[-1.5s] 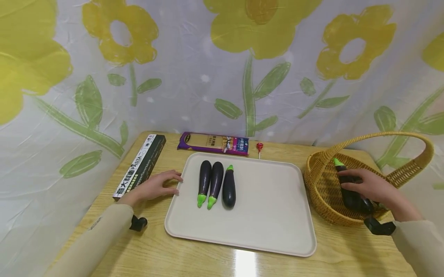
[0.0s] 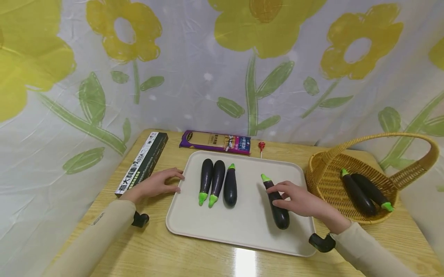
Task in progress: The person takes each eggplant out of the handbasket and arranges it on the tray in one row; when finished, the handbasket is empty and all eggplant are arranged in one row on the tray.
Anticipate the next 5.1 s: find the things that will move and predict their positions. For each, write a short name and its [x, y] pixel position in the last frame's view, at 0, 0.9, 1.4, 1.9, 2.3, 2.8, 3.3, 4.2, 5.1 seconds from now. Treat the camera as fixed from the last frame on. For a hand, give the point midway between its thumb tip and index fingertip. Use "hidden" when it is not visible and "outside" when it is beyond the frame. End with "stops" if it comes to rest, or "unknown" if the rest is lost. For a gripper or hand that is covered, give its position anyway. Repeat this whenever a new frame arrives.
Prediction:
dark purple eggplant with green stem: [276, 203] [243, 186] stops
right hand: [264, 196] [234, 179] [233, 179] [235, 180] [244, 189] [266, 197] [307, 192] [343, 166] [342, 163]

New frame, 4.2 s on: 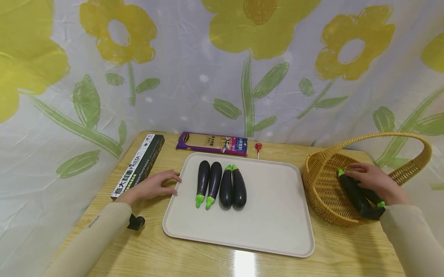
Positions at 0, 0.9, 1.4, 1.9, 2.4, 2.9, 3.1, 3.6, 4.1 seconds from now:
dark purple eggplant with green stem: [368, 192] [365, 189] [363, 189] [361, 189] [356, 187] [354, 184] [353, 183] [353, 182] [345, 199]

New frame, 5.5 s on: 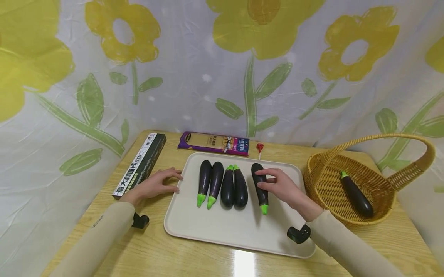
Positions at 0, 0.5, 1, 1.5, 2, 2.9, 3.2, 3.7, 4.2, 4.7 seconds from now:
dark purple eggplant with green stem: [261, 186] [253, 185] stops
dark purple eggplant with green stem: [357, 195] [357, 195] [357, 195] [357, 195] [357, 195] [357, 195] [357, 195] [359, 195] [351, 195] [334, 189]
right hand: [251, 179] [243, 177] [243, 178] [242, 177] [248, 183] [324, 192] [342, 175] [341, 180] [333, 183] [320, 177]

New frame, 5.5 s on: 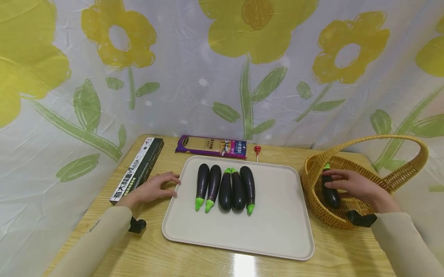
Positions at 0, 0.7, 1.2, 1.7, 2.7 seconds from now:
dark purple eggplant with green stem: [330, 188] [331, 204] [307, 206] [271, 203] [262, 190]
right hand: [317, 178] [321, 195] [297, 200] [260, 195] [253, 185]

